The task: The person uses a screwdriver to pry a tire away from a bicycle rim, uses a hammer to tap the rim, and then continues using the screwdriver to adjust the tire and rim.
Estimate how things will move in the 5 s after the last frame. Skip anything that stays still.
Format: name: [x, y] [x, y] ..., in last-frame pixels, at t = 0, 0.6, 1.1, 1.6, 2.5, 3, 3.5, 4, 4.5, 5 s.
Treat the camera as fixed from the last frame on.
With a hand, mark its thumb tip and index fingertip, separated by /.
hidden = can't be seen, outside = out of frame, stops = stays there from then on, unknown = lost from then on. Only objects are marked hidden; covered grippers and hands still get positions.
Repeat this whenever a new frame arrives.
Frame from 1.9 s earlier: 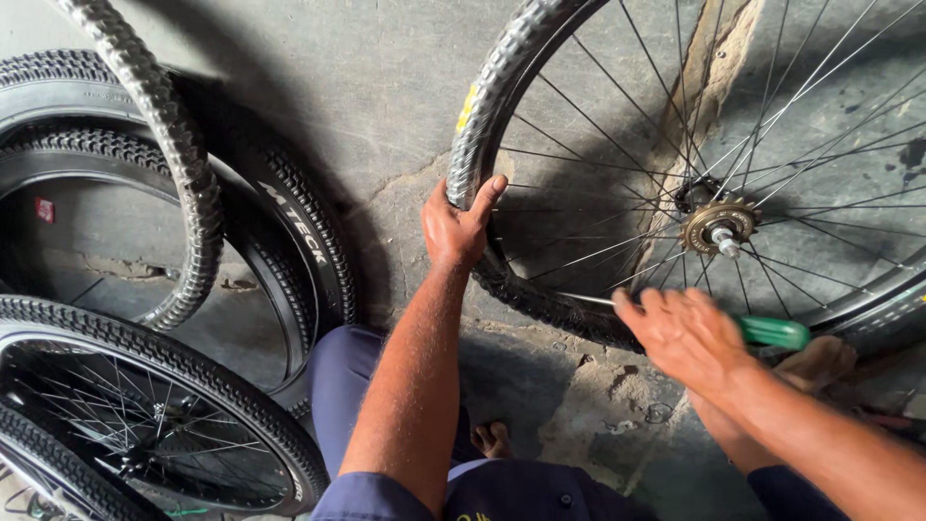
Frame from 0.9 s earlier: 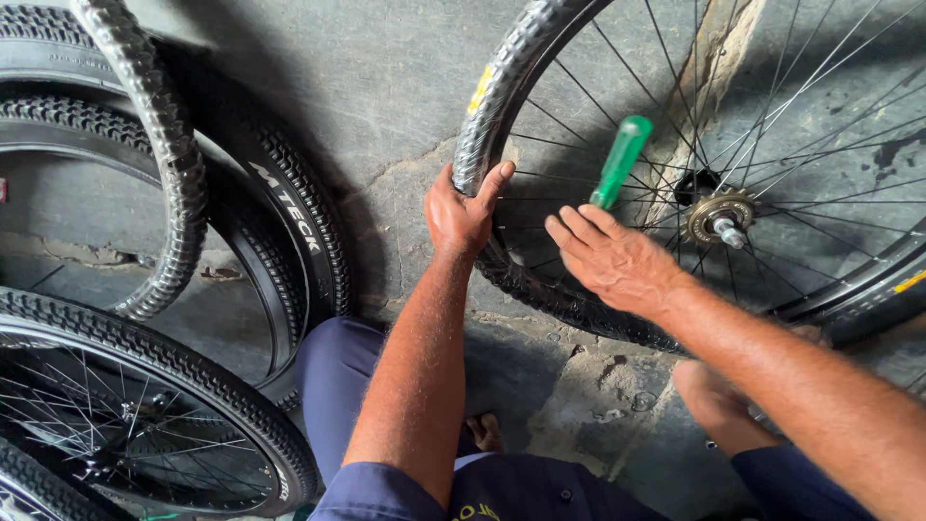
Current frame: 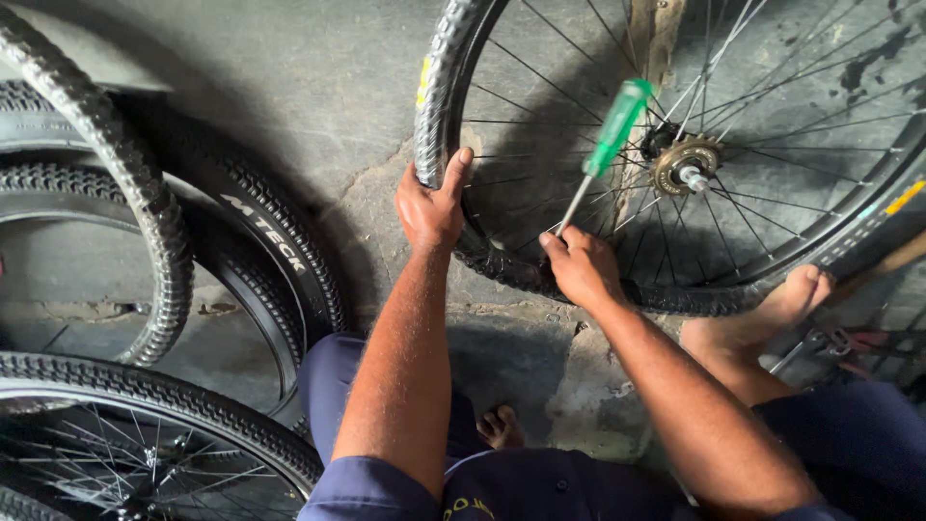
green-handled screwdriver: [590, 174] [602, 173] [555, 167] [550, 173] [603, 171] [605, 198] [598, 204] [592, 201] [611, 225] [607, 216]
bicycle wheel with yellow-labelled knobby tire: [680, 159] [681, 150] [680, 152] [675, 162] [682, 151] [686, 160] [683, 172] [661, 149] [660, 149] [671, 161]
right hand: [545, 235]/[560, 246] [551, 226]/[564, 233] [535, 236]/[546, 254] [542, 234]/[557, 250] [563, 213]/[559, 238] [553, 245]/[563, 262] [577, 235]/[594, 228] [620, 190]/[607, 176] [642, 213]/[638, 206] [615, 242]/[606, 211]

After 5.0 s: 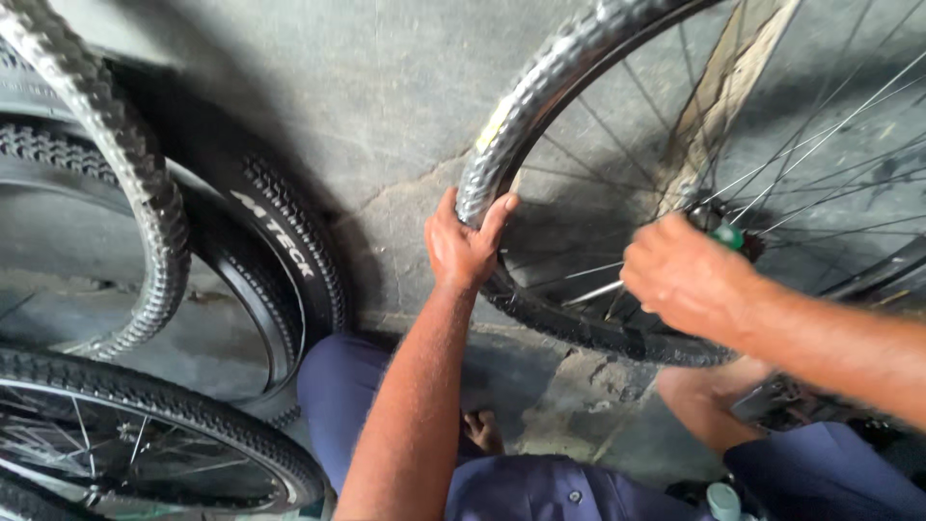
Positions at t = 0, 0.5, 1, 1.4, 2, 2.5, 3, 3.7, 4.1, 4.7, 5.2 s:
green-handled screwdriver: [644, 275] [646, 266] [646, 248] [659, 254] [664, 236] [659, 221] [672, 205] [731, 198] [670, 167] [644, 165] [659, 209]
bicycle wheel with yellow-labelled knobby tire: [716, 229] [724, 229] [729, 245] [721, 250] [728, 247] [731, 245] [735, 251] [741, 239] [733, 240] [745, 239] [736, 234]
left hand: [513, 202]/[453, 192] [517, 192]/[476, 200] [541, 143]/[467, 130] [559, 124]/[486, 128] [557, 121]/[485, 132] [559, 116]/[486, 128] [567, 116]/[485, 111] [561, 121]/[491, 132] [563, 122]/[492, 135] stops
right hand: [649, 303]/[644, 270] [579, 289]/[596, 302] [571, 261]/[558, 285] [586, 300]/[589, 272] [591, 272]/[596, 275] [602, 261]/[611, 263] [599, 204]/[633, 207] [615, 236]/[659, 228] [584, 222]/[602, 220] [570, 226]/[584, 214] [684, 217]/[695, 186]

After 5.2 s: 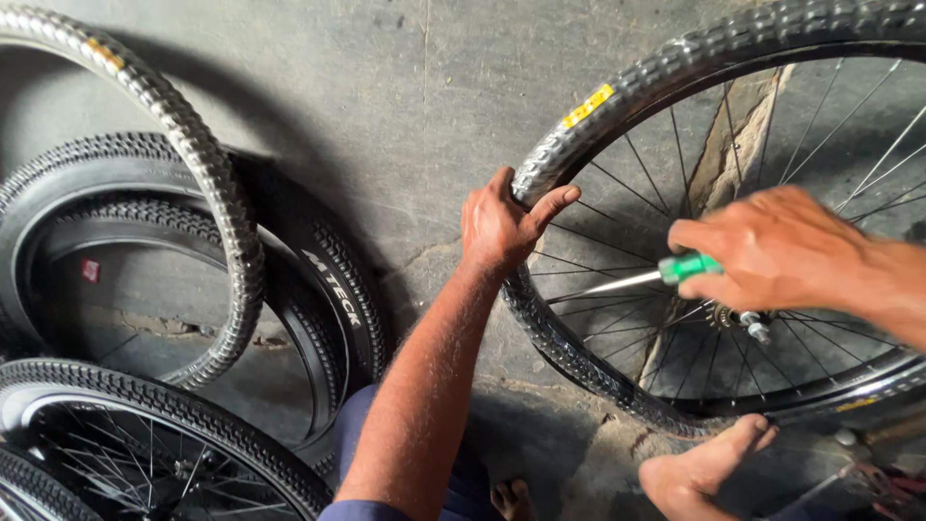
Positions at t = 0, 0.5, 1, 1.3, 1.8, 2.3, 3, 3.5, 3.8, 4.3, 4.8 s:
green-handled screwdriver: [664, 272] [590, 441] [458, 419] [460, 408] [499, 428] [632, 365] [683, 305] [644, 258] [630, 248] [613, 262] [548, 253]
bicycle wheel with yellow-labelled knobby tire: [735, 297] [741, 294] [743, 305] [737, 296] [752, 296] [738, 283] [744, 296] [727, 299] [728, 297] [739, 287] [719, 278]
left hand: [578, 194]/[519, 201] [577, 211]/[521, 196] [573, 224]/[541, 208] [546, 241]/[517, 250] [546, 237]/[517, 246] [543, 225]/[510, 233] [543, 227]/[510, 236] [549, 230]/[495, 230] [551, 232]/[519, 233] [559, 230]/[523, 237] [531, 228]/[513, 235]
right hand: [687, 279]/[697, 252] [583, 451]/[580, 452] [405, 428]/[413, 438] [383, 414]/[393, 415] [455, 443]/[465, 431] [641, 399]/[648, 371] [685, 314]/[697, 316] [615, 290]/[651, 267] [603, 299]/[636, 265] [595, 314]/[607, 266] [555, 313]/[567, 310]

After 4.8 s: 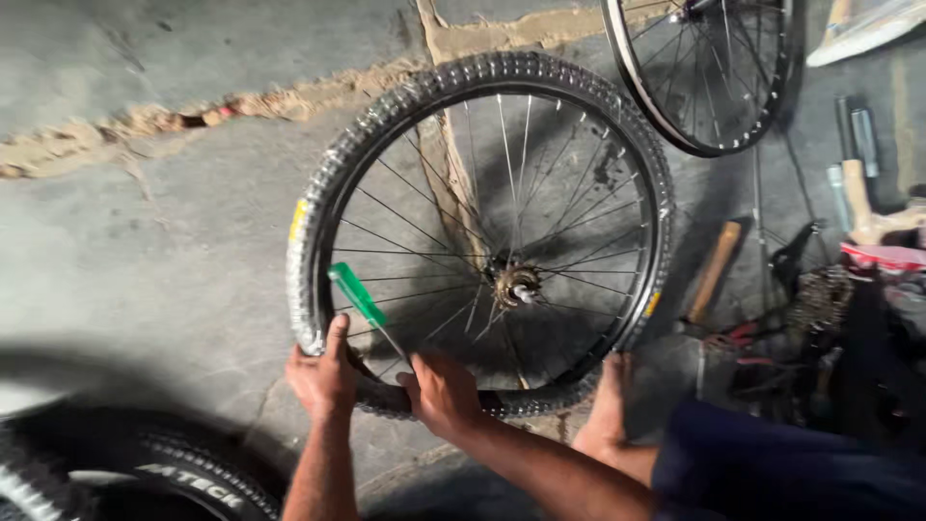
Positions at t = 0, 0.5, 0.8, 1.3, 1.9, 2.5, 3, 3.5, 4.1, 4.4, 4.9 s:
green-handled screwdriver: [382, 326] [486, 285] [475, 289] [490, 303] [480, 298] [487, 285] [492, 285] [489, 279] [495, 288] [477, 296] [479, 302]
bicycle wheel with yellow-labelled knobby tire: [511, 281] [533, 270] [522, 272] [526, 281] [525, 276] [526, 273] [526, 275] [524, 270] [522, 266] [525, 271] [529, 279]
left hand: [345, 314]/[339, 326] [363, 291]/[350, 312] [357, 296]/[342, 318] [358, 296]/[346, 318] [356, 297]/[345, 318] [358, 294]/[342, 317] [357, 294]/[341, 313] [357, 292]/[341, 313] [358, 286]/[344, 311] [350, 292]/[341, 315] [359, 297]/[344, 319]
right hand: [412, 374]/[422, 365] [450, 335]/[455, 339] [441, 336]/[455, 348] [440, 345]/[449, 350] [454, 327]/[455, 345] [437, 336]/[444, 345] [450, 329]/[443, 340] [454, 312]/[442, 336] [450, 316]/[440, 351] [434, 331]/[441, 353] [450, 326]/[450, 341]

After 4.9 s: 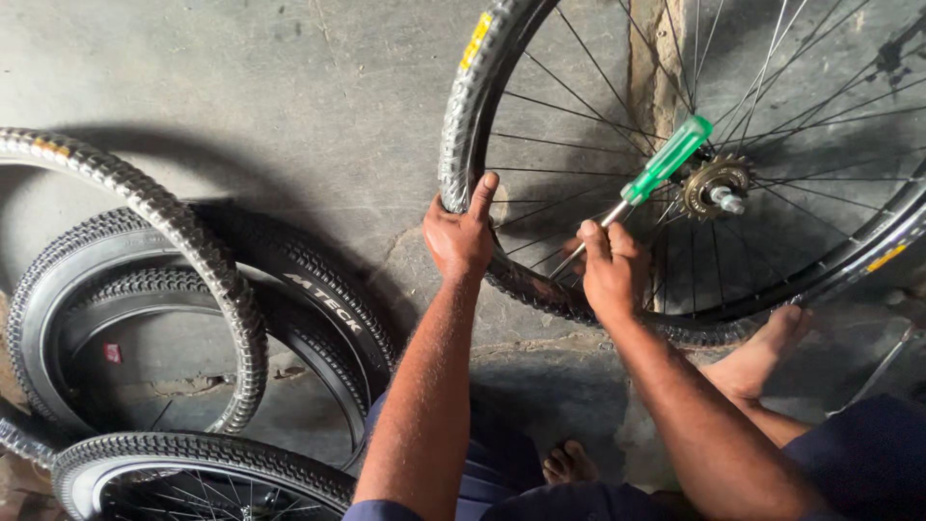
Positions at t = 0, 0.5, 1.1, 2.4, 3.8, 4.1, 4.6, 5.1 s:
green-handled screwdriver: [628, 201] [613, 216] [621, 209] [654, 272] [524, 360] [528, 359] [574, 378] [675, 321]
bicycle wheel with yellow-labelled knobby tire: [712, 181] [701, 176] [706, 167] [685, 182] [798, 189] [793, 192] [793, 191] [791, 184]
left hand: [493, 173]/[470, 197] [488, 171]/[462, 191] [491, 171]/[467, 195] [494, 182]/[466, 197] [579, 126]/[548, 158] [573, 172]/[529, 187] [576, 184]/[542, 197] [572, 178]/[538, 190]
right hand: [586, 223]/[581, 240] [577, 230]/[567, 250] [608, 214]/[597, 221] [642, 285]/[671, 290] [495, 354]/[502, 361] [492, 354]/[500, 361] [550, 390]/[560, 394] [673, 354]/[664, 317]

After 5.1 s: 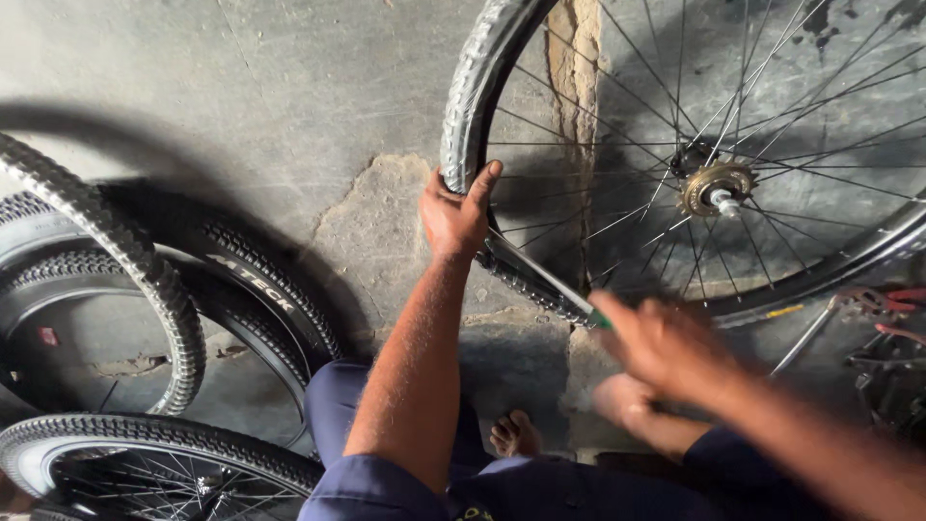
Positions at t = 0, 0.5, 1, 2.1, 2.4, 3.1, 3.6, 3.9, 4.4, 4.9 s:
green-handled screwdriver: [596, 314] [596, 200] [595, 160] [671, 187] [640, 194] [630, 189] [632, 205] [638, 199] [635, 208] [621, 214]
right hand: [591, 348]/[588, 310] [624, 220]/[618, 208] [627, 174]/[599, 152] [666, 201]/[689, 184] [626, 209]/[655, 192] [600, 215]/[632, 179] [598, 232]/[608, 171] [617, 235]/[623, 159] [629, 230]/[660, 201] [617, 229]/[638, 202]

